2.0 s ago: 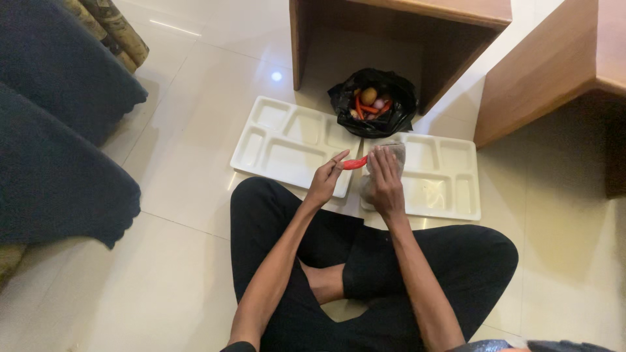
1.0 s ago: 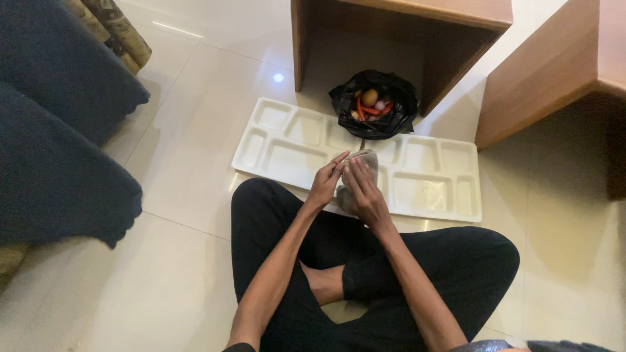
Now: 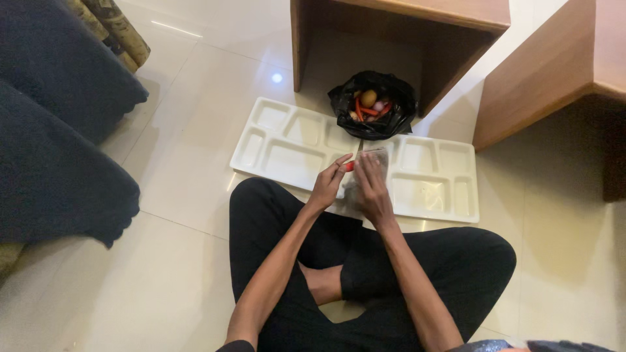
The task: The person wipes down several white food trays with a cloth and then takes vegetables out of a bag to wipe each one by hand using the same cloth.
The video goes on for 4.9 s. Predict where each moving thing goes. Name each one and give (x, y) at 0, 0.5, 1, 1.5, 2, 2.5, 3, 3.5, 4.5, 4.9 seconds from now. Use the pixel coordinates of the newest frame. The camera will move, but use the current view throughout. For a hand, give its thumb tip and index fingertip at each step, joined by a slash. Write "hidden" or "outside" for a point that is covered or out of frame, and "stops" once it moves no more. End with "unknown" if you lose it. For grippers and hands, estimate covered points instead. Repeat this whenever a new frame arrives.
left hand: (345, 166)/(351, 156) (342, 163)/(348, 159) (340, 163)/(348, 157) (342, 165)/(347, 153) (344, 167)/(347, 153) (334, 160)/(346, 159) (330, 162)/(349, 166) (341, 166)/(354, 165) (333, 161)/(349, 160) (338, 164)/(353, 162)
right hand: (361, 183)/(357, 160) (369, 178)/(367, 154) (370, 179)/(369, 155) (360, 188)/(350, 166) (354, 192)/(347, 170) (379, 180)/(378, 158) (358, 186)/(354, 164) (352, 191)/(348, 170) (357, 187)/(353, 164) (358, 187)/(359, 162)

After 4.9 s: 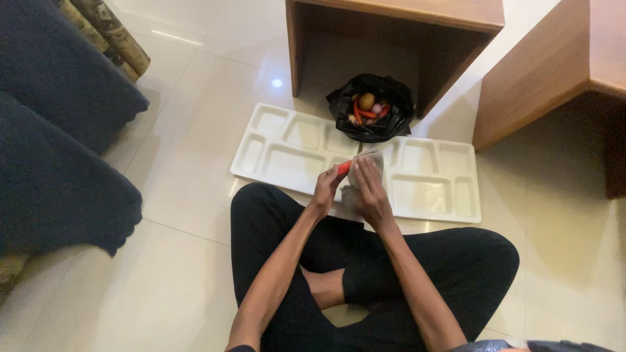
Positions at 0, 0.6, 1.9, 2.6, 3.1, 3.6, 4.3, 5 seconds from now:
left hand: (336, 165)/(350, 163) (332, 162)/(349, 162) (331, 163)/(351, 162) (334, 168)/(352, 162) (323, 159)/(350, 159) stops
right hand: (355, 187)/(356, 163) (364, 182)/(363, 159) (366, 183)/(364, 158) (362, 187)/(357, 164) (364, 184)/(358, 162) (361, 184)/(357, 162) (371, 183)/(363, 157) (367, 183)/(358, 160)

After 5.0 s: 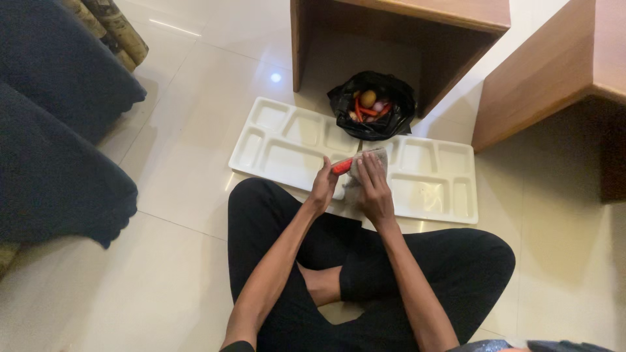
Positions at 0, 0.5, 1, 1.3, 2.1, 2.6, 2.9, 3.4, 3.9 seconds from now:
gray cloth: (368, 173) (372, 172) (356, 174) (378, 173) (365, 174) (357, 176) (354, 176) (360, 174) (371, 174)
right hand: (367, 182)/(359, 159) (367, 181)/(362, 158) (351, 190)/(341, 169) (383, 178)/(385, 151) (360, 184)/(356, 161) (351, 189)/(345, 168) (348, 190)/(342, 170) (360, 185)/(352, 164) (372, 183)/(370, 158)

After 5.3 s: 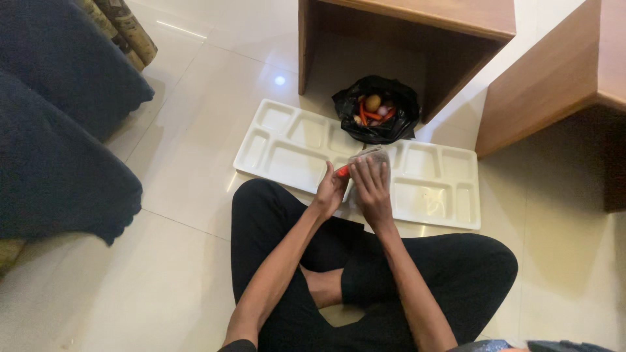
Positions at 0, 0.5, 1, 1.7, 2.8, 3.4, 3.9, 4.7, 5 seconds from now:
gray cloth: (371, 171) (363, 173) (356, 177) (367, 175) (367, 174) (362, 172) (356, 175) (367, 179) (365, 180)
right hand: (362, 185)/(353, 163) (356, 190)/(345, 169) (348, 195)/(338, 176) (361, 188)/(351, 168) (360, 188)/(351, 167) (356, 189)/(345, 170) (350, 193)/(339, 174) (357, 193)/(351, 173) (355, 196)/(346, 176)

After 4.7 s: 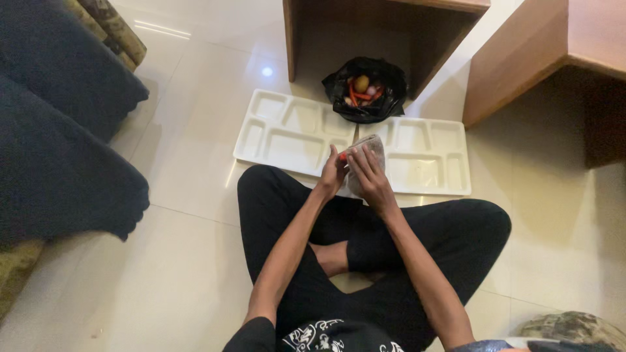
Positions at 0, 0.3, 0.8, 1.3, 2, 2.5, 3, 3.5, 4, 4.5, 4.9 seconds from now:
left hand: (332, 147)/(358, 149) (330, 147)/(355, 151) (325, 151)/(353, 151) (325, 149)/(354, 149) (327, 149)/(354, 148) (326, 149)/(354, 149) (331, 150)/(357, 150) (343, 155)/(356, 149) (342, 154)/(350, 151) (343, 156)/(347, 148) (332, 150)/(347, 153)

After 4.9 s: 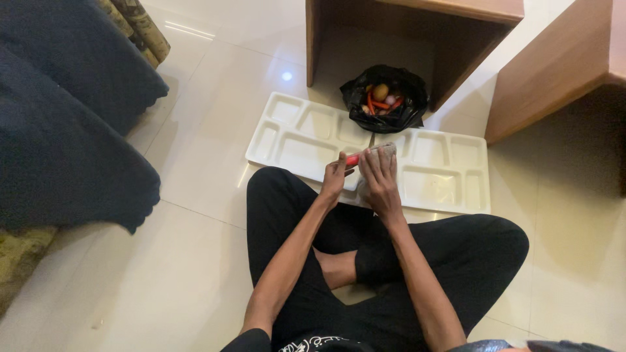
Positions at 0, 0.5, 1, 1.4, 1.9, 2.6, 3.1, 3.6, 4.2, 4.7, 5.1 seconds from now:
red chili pepper: (352, 160) (353, 162) (351, 162) (361, 159) (356, 160) (350, 160) hidden hidden hidden (333, 149) (320, 118)
gray cloth: (378, 166) (375, 167) (373, 167) (363, 171) (367, 168) (373, 167) (372, 168) (371, 167) (367, 167) (357, 151) (365, 139)
left hand: (343, 153)/(358, 158) (345, 155)/(361, 156) (342, 153)/(362, 158) (340, 154)/(363, 159) (339, 154)/(361, 157) (340, 152)/(363, 155) (342, 154)/(362, 156) (348, 160)/(360, 154) (341, 154)/(358, 155) (328, 147)/(334, 142) (313, 124)/(313, 118)
right hand: (368, 180)/(362, 156) (367, 180)/(361, 156) (363, 181)/(358, 158) (357, 186)/(350, 164) (358, 185)/(351, 163) (361, 181)/(356, 160) (361, 183)/(354, 160) (360, 182)/(354, 160) (359, 181)/(351, 161) (350, 164)/(339, 145) (358, 151)/(341, 130)

